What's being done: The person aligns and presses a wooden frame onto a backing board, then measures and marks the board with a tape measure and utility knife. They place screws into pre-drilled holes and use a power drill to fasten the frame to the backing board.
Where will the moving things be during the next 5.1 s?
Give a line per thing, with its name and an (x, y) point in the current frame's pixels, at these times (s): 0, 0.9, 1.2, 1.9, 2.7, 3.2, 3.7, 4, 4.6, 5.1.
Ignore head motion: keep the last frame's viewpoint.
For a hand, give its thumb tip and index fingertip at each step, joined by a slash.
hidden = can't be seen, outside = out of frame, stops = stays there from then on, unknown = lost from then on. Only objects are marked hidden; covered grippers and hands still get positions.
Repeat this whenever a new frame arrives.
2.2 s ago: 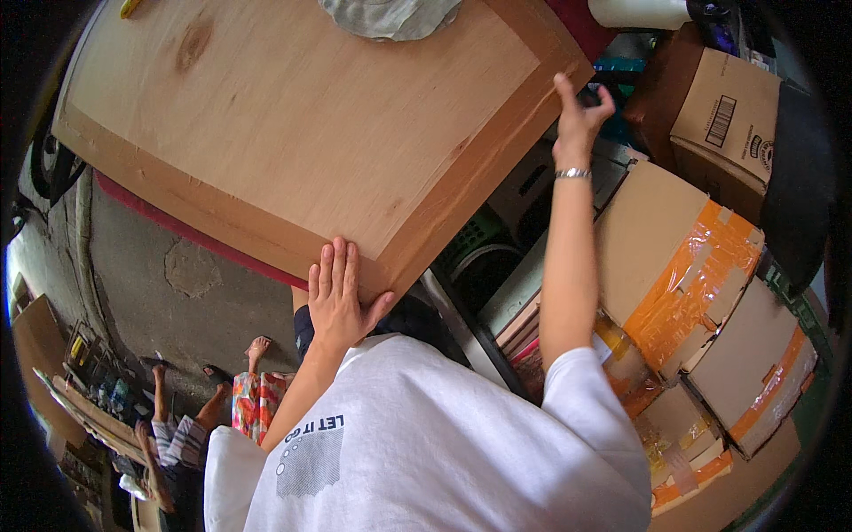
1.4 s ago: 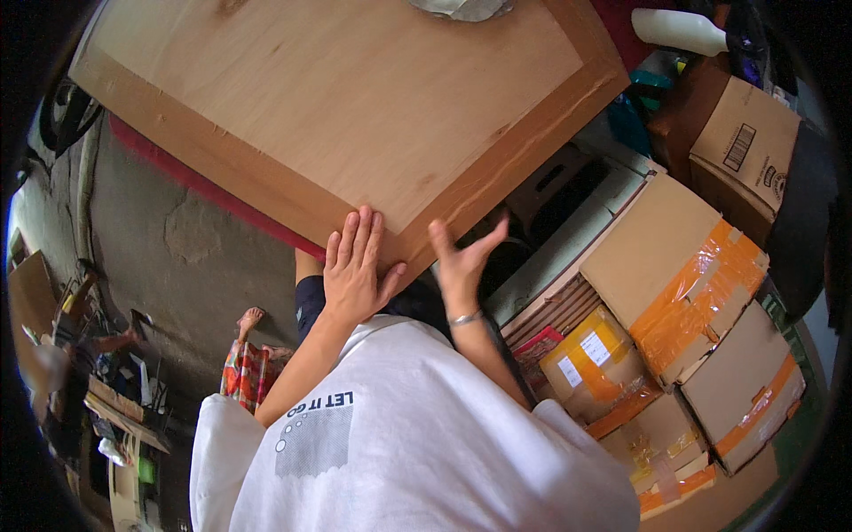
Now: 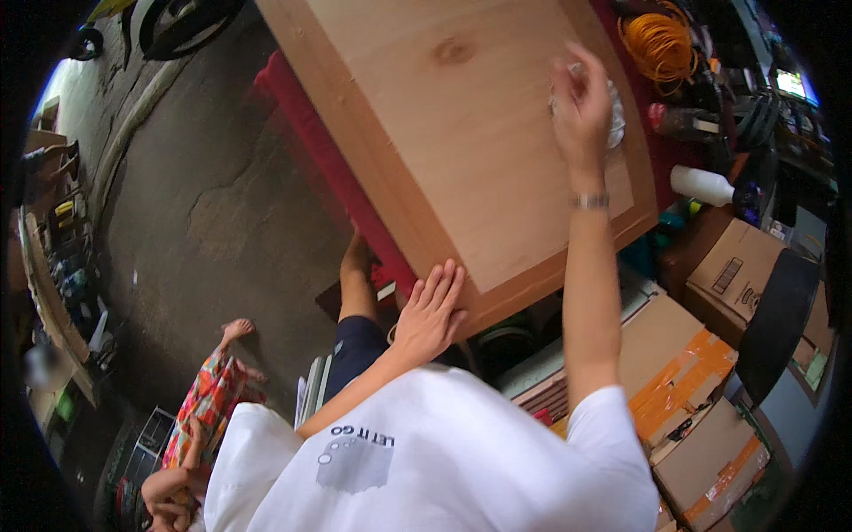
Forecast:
yellow utility knife: hidden (523, 150) (482, 347) (464, 345) (548, 171) stops
roll of brown tape: hidden hidden (412, 328) (409, 331) (449, 144) stops
left hand: (467, 318)/(459, 269) (468, 332)/(465, 279) (416, 315)/(417, 298) (428, 342)/(439, 309) (448, 246)/(438, 190) (461, 320)/(457, 274) (464, 315)/(458, 276) (459, 321)/(452, 278) (454, 328)/(443, 280) (456, 327)/(443, 280)
right hand: (552, 71)/(572, 54) (513, 160)/(539, 120) (475, 349)/(488, 326) (463, 356)/(467, 339) (497, 283)/(558, 274) (494, 296)/(564, 295) (505, 289)/(556, 300) (527, 273)/(574, 288) (642, 203)/(667, 235) (647, 206)/(659, 232)

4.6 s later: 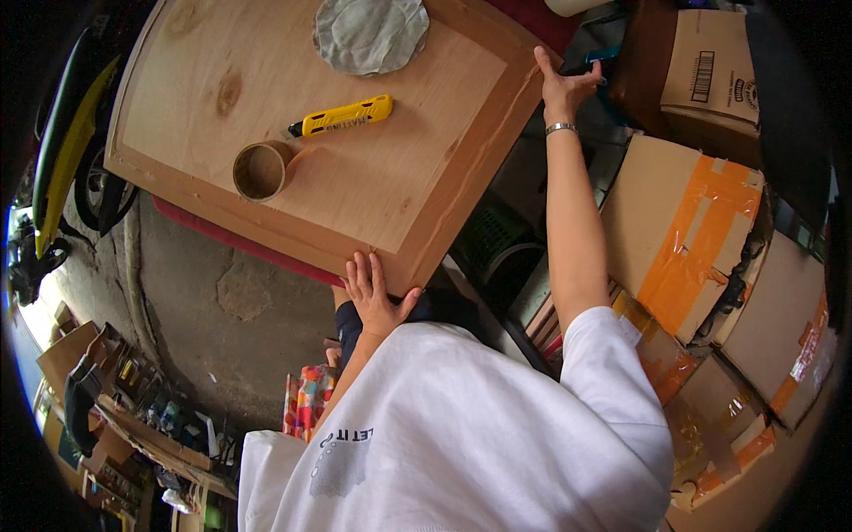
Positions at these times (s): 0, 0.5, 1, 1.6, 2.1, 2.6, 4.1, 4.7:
right hand: (534, 51)/(599, 66) (542, 51)/(589, 68) (540, 73)/(574, 83) (540, 44)/(585, 45) (498, 136)/(528, 134) (526, 87)/(557, 89) (457, 186)/(503, 179) (417, 284)/(462, 256)

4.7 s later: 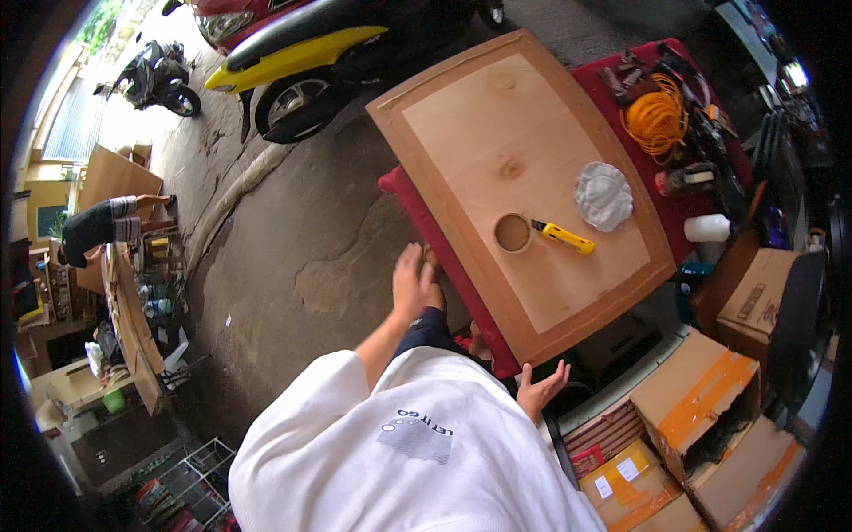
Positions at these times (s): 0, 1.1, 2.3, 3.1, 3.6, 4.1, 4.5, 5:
yellow utility knife: (564, 237) (564, 237) (564, 237) (564, 237) (562, 241) (648, 187) (654, 176) (654, 176)
roll of brown tape: (513, 233) (513, 233) (513, 233) (513, 233) (517, 220) (617, 158) (667, 161) (667, 161)
left hand: (430, 268)/(420, 247) (389, 122)/(387, 125) (383, 120)/(382, 126) (376, 140)/(371, 134) (503, 226)/(510, 223) (642, 170)/(652, 150) (350, 256)/(349, 256) (340, 175)/(342, 179)
right hand: (525, 363)/(564, 360) (393, 133)/(397, 114) (539, 68)/(547, 61) (595, 320)/(611, 320) (566, 255)/(577, 244) (632, 195)/(642, 212) (594, 197)/(614, 192) (638, 292)/(634, 293)

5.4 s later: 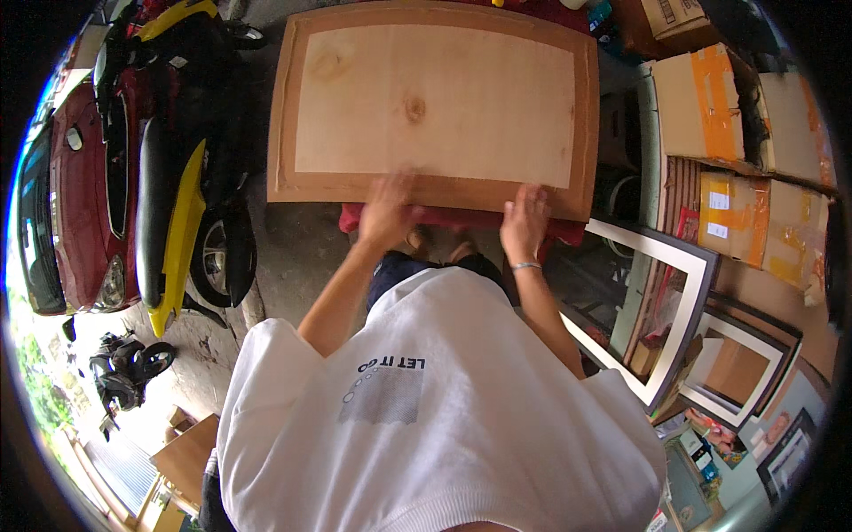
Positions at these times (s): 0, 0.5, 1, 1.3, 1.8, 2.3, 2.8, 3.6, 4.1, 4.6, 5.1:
large wooden picture frame with plywood backing: (437, 106) (437, 106) (437, 106) (437, 106) (437, 106) (437, 106) (439, 105) (443, 32) outside outside outside
left hand: (408, 206)/(398, 171) (381, 204)/(369, 167) (339, 199)/(320, 168) (292, 176)/(267, 174) (286, 179)/(268, 183) (289, 181)/(270, 183) (270, 187)/(279, 185) (120, 109)/(128, 97) unknown
right hand: (507, 205)/(526, 184) (481, 200)/(488, 178) (502, 204)/(508, 183) (377, 195)/(376, 171) (546, 209)/(552, 189) (548, 205)/(556, 188) (584, 204)/(586, 209) (748, 139)/(739, 127) unknown

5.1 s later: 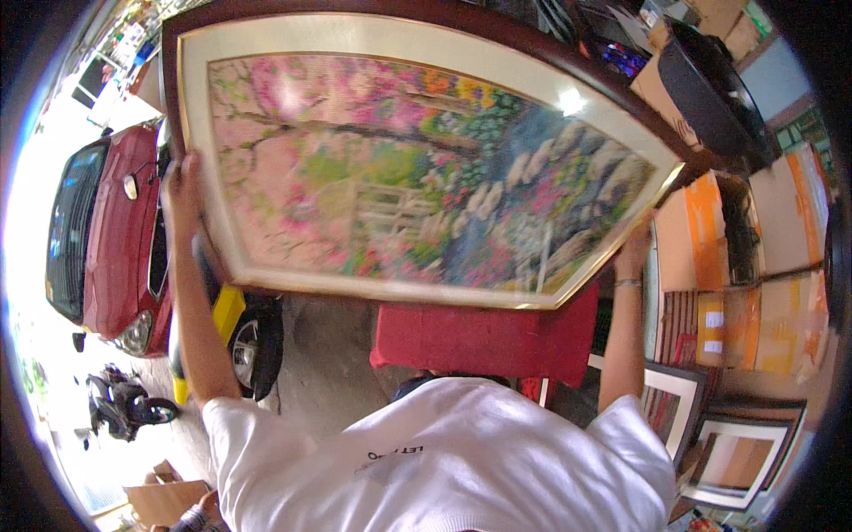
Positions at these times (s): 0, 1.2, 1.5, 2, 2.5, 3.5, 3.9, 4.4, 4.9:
large wooden picture frame with plywood backing: (419, 166) (297, 325) (660, 340) (658, 298) (621, 296) (458, 285) (454, 280) (455, 272) (457, 269)
right hand: (649, 211)/(638, 205) (619, 105)/(555, 91) unknown

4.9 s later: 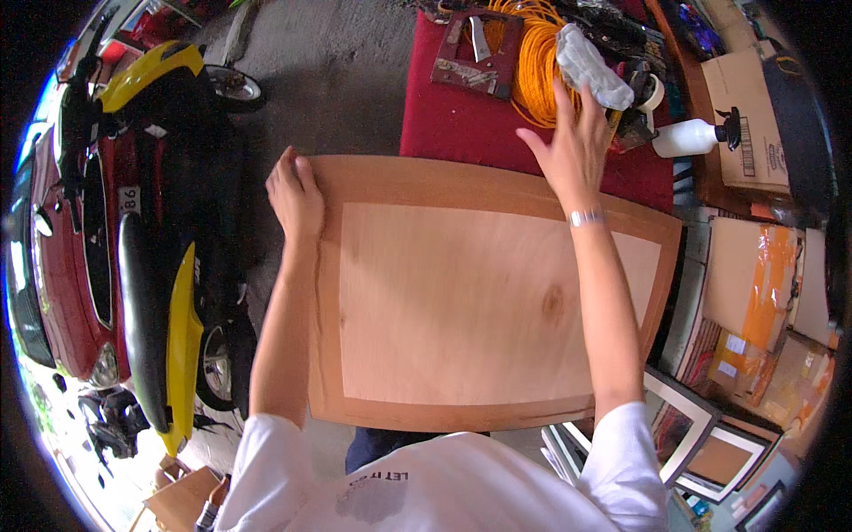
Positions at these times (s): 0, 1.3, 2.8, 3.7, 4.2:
round grey-white cloth: (594, 66) outside outside outside hidden
coil of orange cord: (539, 64) outside (597, 39) stops
tape measure with yellow blade: hidden hidden (506, 414) (276, 403) (269, 388)
left hand: (313, 162)/(307, 155) (505, 290)/(504, 256) (536, 416)/(510, 397) (299, 404)/(272, 395) (293, 387)/(263, 377)
right hand: (532, 133)/(567, 88) outside (563, 409)/(532, 399) (631, 374)/(636, 365) (641, 380)/(642, 374)

